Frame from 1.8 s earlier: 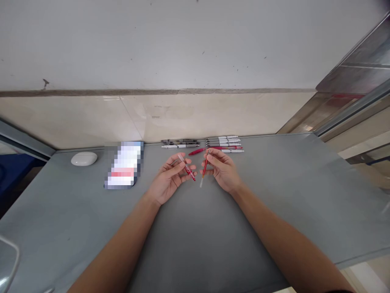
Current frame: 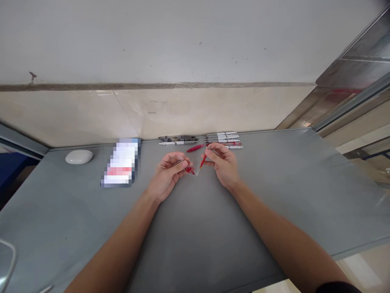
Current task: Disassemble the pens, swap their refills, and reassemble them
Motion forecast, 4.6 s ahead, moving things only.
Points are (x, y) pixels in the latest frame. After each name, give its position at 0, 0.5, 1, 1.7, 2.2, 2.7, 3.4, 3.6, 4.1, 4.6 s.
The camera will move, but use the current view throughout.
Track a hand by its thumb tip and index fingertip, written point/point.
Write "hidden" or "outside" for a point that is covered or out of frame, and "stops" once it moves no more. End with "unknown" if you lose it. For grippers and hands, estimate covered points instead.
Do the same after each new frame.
clear and red pen barrel: (188, 168) (187, 166) (186, 166) (186, 166) (185, 164) (178, 160) (187, 166) (184, 163) (180, 163) (186, 164)
red ink refill: (203, 161) (203, 162) (204, 163) (205, 166) (205, 165) (208, 160) (206, 162) (207, 165) (205, 161) (210, 146)
left hand: (187, 163)/(183, 158) (184, 161)/(183, 154) (184, 160)/(183, 154) (184, 160)/(188, 151) (182, 159)/(182, 151) (176, 155)/(173, 149) (187, 162)/(186, 154) (182, 159)/(182, 150) (179, 156)/(179, 149) (192, 165)/(194, 155)
right hand: (208, 152)/(210, 149) (206, 156)/(210, 152) (208, 152)/(209, 149) (208, 153)/(205, 149) (208, 152)/(207, 149) (214, 147)/(215, 145) (210, 151)/(211, 149) (209, 153)/(209, 150) (212, 150)/(212, 148) (226, 133)/(229, 132)

